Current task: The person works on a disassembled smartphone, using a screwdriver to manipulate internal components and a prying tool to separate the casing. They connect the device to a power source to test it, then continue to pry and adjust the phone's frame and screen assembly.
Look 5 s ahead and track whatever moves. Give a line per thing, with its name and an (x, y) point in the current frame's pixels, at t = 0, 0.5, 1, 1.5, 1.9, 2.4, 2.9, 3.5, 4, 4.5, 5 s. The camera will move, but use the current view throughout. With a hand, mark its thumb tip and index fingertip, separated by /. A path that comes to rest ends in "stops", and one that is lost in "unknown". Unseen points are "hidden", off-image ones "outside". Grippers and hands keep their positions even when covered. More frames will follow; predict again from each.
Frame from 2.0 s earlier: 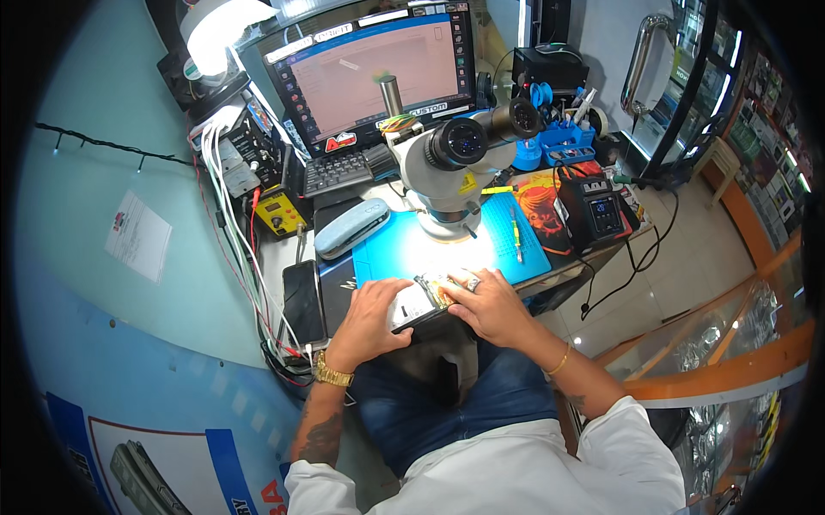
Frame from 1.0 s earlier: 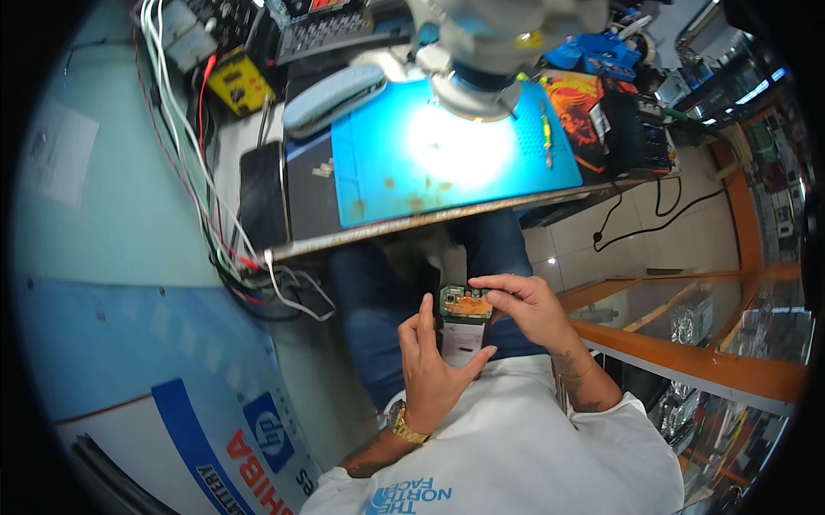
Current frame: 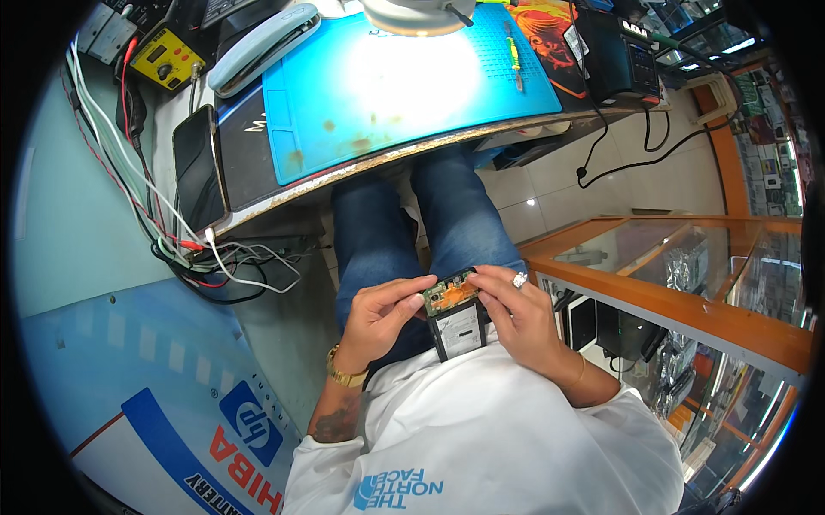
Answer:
opened black smartphone: (455, 317) (461, 318) (458, 317) (460, 316) (457, 316) (456, 313) (460, 311) (353, 208) (348, 113) (356, 106) (362, 101)
white stereo microscope: (419, 13) (419, 13) (419, 13) (419, 13) (419, 13) (419, 13) (419, 13) (419, 13) outside outside outside
left hand: (420, 298)/(432, 279) (432, 301)/(439, 278) (434, 296)/(437, 281) (437, 293)/(440, 277) (435, 292)/(436, 276) (433, 297)/(440, 279) (435, 295)/(441, 278) (327, 154)/(324, 125) (377, 70)/(384, 65) (355, 100)/(335, 76) (391, 127)/(328, 73)
right hand: (486, 293)/(475, 273) (487, 286)/(486, 280) (480, 292)/(479, 285) (475, 276)/(467, 273) (469, 277)/(462, 272) (476, 283)/(462, 261) (475, 283)/(464, 263) outside outside outside outside

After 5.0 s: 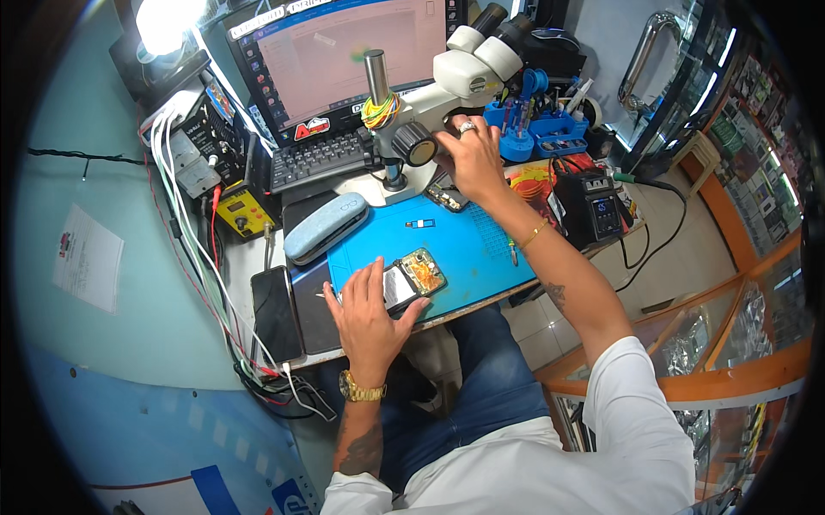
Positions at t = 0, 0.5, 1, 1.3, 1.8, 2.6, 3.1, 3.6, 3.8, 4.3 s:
opened black smartphone: (404, 283) (405, 290) (400, 283) (400, 283) (411, 291) stops
green and yellow prying tool: (513, 251) (513, 251) (511, 239) (510, 233) (508, 224) (469, 254) (462, 259) (468, 245) (469, 250) hidden
left hand: (424, 302)/(378, 262) (424, 315)/(377, 269) (414, 302)/(374, 265) (414, 299)/(375, 263) (427, 314)/(393, 259) (433, 317)/(406, 274) (432, 317)/(407, 272) (435, 313)/(412, 266) stops
right hand: (444, 153)/(436, 141) (440, 164)/(438, 155) (432, 151)/(424, 145) (433, 154)/(425, 144) (509, 237)/(518, 232) (451, 261)/(449, 260) (445, 263)/(446, 260) (451, 252)/(445, 260) (453, 256)/(444, 262) (450, 299)/(435, 264)

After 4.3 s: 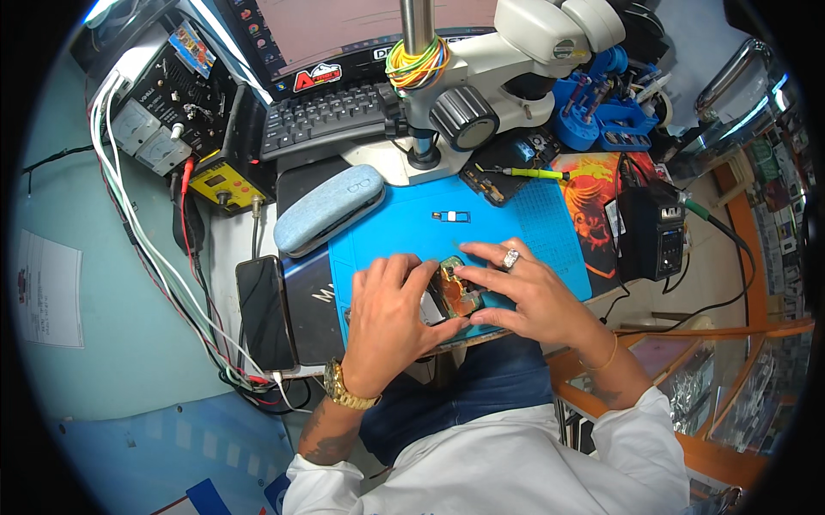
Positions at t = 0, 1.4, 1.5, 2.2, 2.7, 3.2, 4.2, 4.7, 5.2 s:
opened black smartphone: (433, 301) (436, 302) (437, 302) (427, 301) (427, 299) (431, 299) (441, 407) (430, 419) (440, 410)
green and yellow prying tool: hidden (504, 277) (504, 279) (514, 279) (521, 279) (511, 303) (484, 363) (476, 373) (491, 395)
left hand: (456, 321)/(436, 268) (459, 323)/(440, 269) (460, 324)/(439, 271) (449, 322)/(433, 278) (447, 333)/(433, 274) (445, 330)/(434, 277) (419, 406)/(426, 357) (432, 407)/(426, 374) (441, 398)/(432, 378)
right hand: (477, 313)/(466, 269) (478, 314)/(461, 281) (478, 315)/(462, 281) (474, 305)/(466, 277) (485, 302)/(476, 284) (481, 333)/(467, 312) (454, 375)/(438, 360) (444, 376)/(427, 360) (454, 405)/(453, 367)

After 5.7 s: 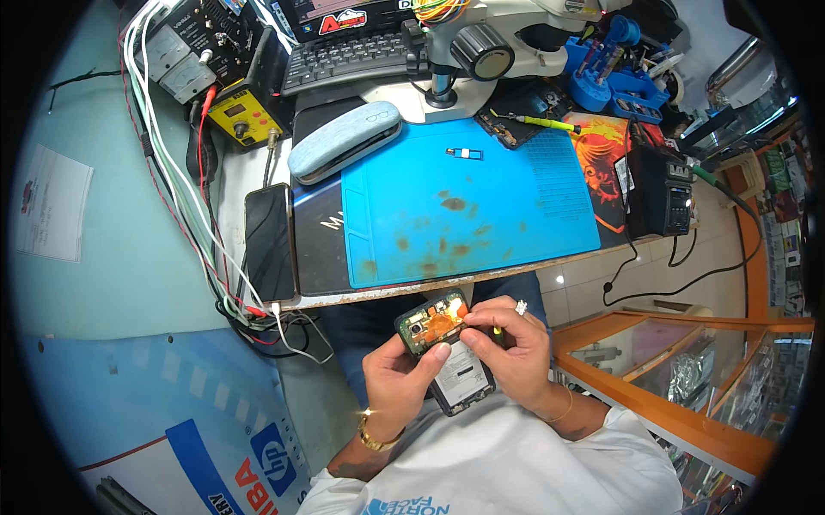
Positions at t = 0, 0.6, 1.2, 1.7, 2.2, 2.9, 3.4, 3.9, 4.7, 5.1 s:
opened black smartphone: (447, 350) (446, 348) (444, 353) (448, 356) (449, 360) (451, 363) stops
left hand: (443, 346)/(439, 320) (441, 348)/(438, 325) (442, 353)/(437, 330) (446, 368)/(444, 342) (449, 374)/(444, 348) (449, 368)/(447, 342) (449, 362)/(449, 335) (445, 354)/(448, 332) (457, 351)/(451, 332) (452, 356)/(455, 333)
right hand: (462, 337)/(469, 319) (462, 333)/(468, 323) (468, 339)/(463, 306) (470, 347)/(466, 321) (471, 354)/(468, 328) (474, 349)/(468, 328) (467, 339)/(464, 328) (474, 336)/(463, 327) (465, 348)/(460, 331) (467, 346)/(466, 334)

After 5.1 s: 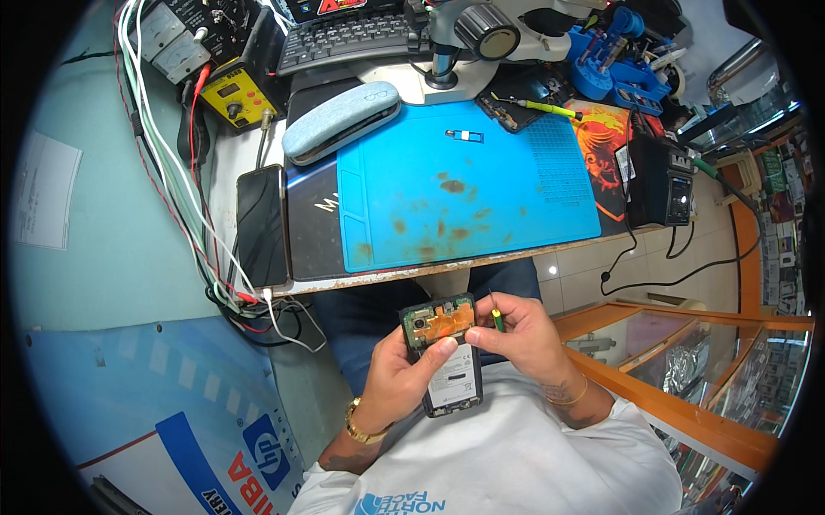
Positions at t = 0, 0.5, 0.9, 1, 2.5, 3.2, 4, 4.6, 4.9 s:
opened black smartphone: (445, 355) (442, 356) (434, 323) (433, 290) (435, 216) (438, 213) (432, 219) (435, 268) (438, 319)
green and yellow prying tool: (496, 317) (492, 317) (562, 279) (577, 262) (491, 289) (491, 278) (500, 258) (571, 165) (571, 165)
left hand: (450, 344)/(453, 320) (446, 340)/(446, 319) (440, 300)/(436, 271) (455, 269)/(443, 228) (443, 253)/(458, 228) (445, 250)/(462, 217) (433, 250)/(429, 191) (452, 297)/(387, 266) (410, 306)/(410, 281)
right hand: (466, 333)/(464, 321) (467, 333)/(456, 318) (536, 274)/(517, 257) (549, 255)/(535, 235) (481, 269)/(470, 239) (482, 269)/(473, 236) (485, 247)/(485, 216) (465, 262)/(446, 254) (461, 285)/(439, 280)

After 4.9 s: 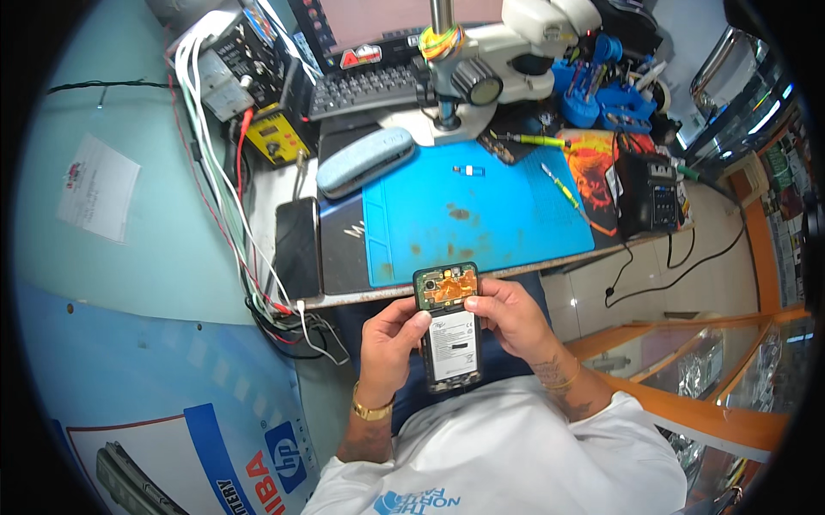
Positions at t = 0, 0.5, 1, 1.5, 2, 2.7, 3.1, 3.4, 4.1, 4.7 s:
opened black smartphone: (450, 328) (463, 343) (468, 338) (440, 297) (485, 265) (492, 194) (478, 186) (483, 189) (499, 186) (506, 183)
white charging cable: (316, 348) (316, 348) (316, 348) (316, 348) (316, 348) (349, 317) (347, 367) (331, 382) (369, 319) (376, 315)
left hand: (425, 317)/(426, 297) (443, 341)/(449, 332) (453, 340)/(456, 326) (436, 306)/(427, 296) (442, 346)/(429, 334) (355, 327)/(352, 330) (383, 403)/(382, 406) (362, 416)/(359, 403) (413, 257)/(416, 225) (456, 232)/(455, 218)
right hand: (469, 297)/(450, 295) (471, 321)/(455, 317) (469, 319)/(456, 309) (458, 339)/(469, 273) (499, 285)/(486, 253) (510, 205)/(493, 189) (484, 210)/(473, 183) (492, 211)/(483, 180) (500, 204)/(494, 175) (500, 204)/(500, 174)

